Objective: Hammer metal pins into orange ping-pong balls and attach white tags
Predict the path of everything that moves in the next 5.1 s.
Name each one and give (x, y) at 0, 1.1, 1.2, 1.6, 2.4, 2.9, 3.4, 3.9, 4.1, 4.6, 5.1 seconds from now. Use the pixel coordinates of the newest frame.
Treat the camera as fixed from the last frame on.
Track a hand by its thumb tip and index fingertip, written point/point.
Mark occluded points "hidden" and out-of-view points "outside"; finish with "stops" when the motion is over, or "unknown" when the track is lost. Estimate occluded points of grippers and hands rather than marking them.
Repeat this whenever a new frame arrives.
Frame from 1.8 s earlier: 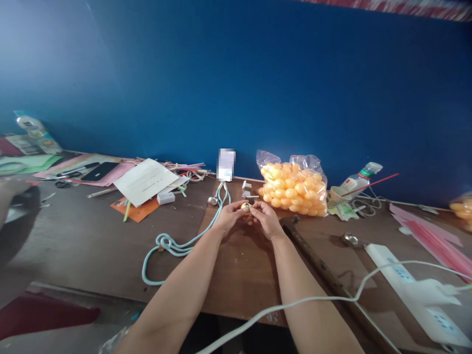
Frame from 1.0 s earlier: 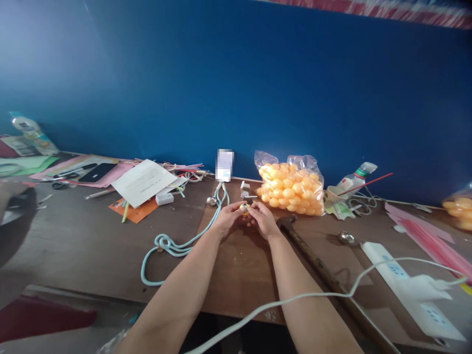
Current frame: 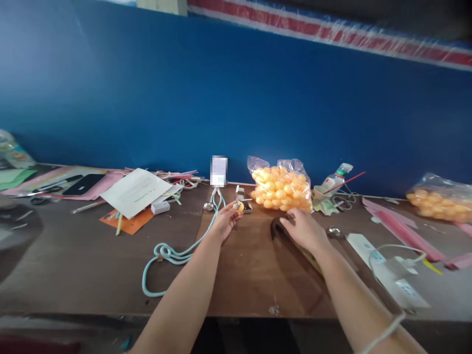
claw hammer: (310, 259) (284, 263) (280, 265) (280, 265) (287, 267) (283, 267) (283, 267) (277, 268) (274, 267) (280, 266) (315, 264)
left hand: (238, 206)/(239, 202) (244, 208)/(244, 205) (244, 209)/(244, 205) (246, 210)/(245, 204) (248, 215)/(246, 203) (246, 214)/(245, 203) (240, 205)/(241, 201) (241, 206)/(242, 203) (241, 205)/(241, 205) (240, 206)/(240, 205) (234, 203)/(235, 203)

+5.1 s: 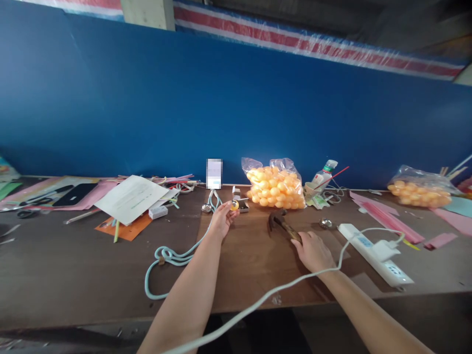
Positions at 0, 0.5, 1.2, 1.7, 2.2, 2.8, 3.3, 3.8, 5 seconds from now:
claw hammer: (312, 255) (305, 254) (305, 247) stops
right hand: (295, 239)/(298, 240) (272, 218)/(269, 214) (240, 204)/(242, 205) (240, 208)/(241, 208) (240, 208)/(240, 211) (239, 208)/(239, 210) (239, 208)/(239, 210) (238, 210)/(240, 209) (245, 206)/(243, 202)

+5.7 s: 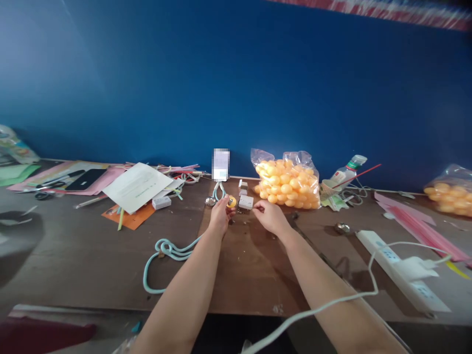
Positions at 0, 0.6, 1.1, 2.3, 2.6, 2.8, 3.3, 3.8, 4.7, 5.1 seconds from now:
orange ball with metal fitting: (232, 203) (233, 203) (233, 203) (240, 206) stops
left hand: (229, 194)/(231, 197) (231, 194)/(232, 199) (232, 195)/(233, 199) (238, 200)/(240, 202) stops
right hand: (255, 209)/(254, 208) (280, 235)/(273, 237) (278, 238)/(272, 239) (246, 206)/(247, 206) (247, 206)/(249, 206) stops

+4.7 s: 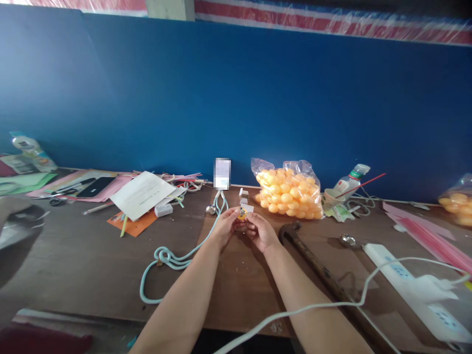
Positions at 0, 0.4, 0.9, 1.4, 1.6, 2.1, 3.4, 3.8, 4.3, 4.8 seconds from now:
claw hammer: (318, 269) (318, 269) (318, 269) (318, 269) (318, 269) (318, 269) (318, 269) (318, 269) (322, 273) (303, 281)
right hand: (248, 214)/(250, 218) (248, 214)/(249, 218) (248, 214)/(249, 218) (247, 215)/(249, 218) (247, 215)/(249, 218) (247, 215)/(250, 218) (247, 214)/(251, 217) (255, 207)/(256, 212) (305, 254)/(313, 253) (288, 244)/(281, 249)

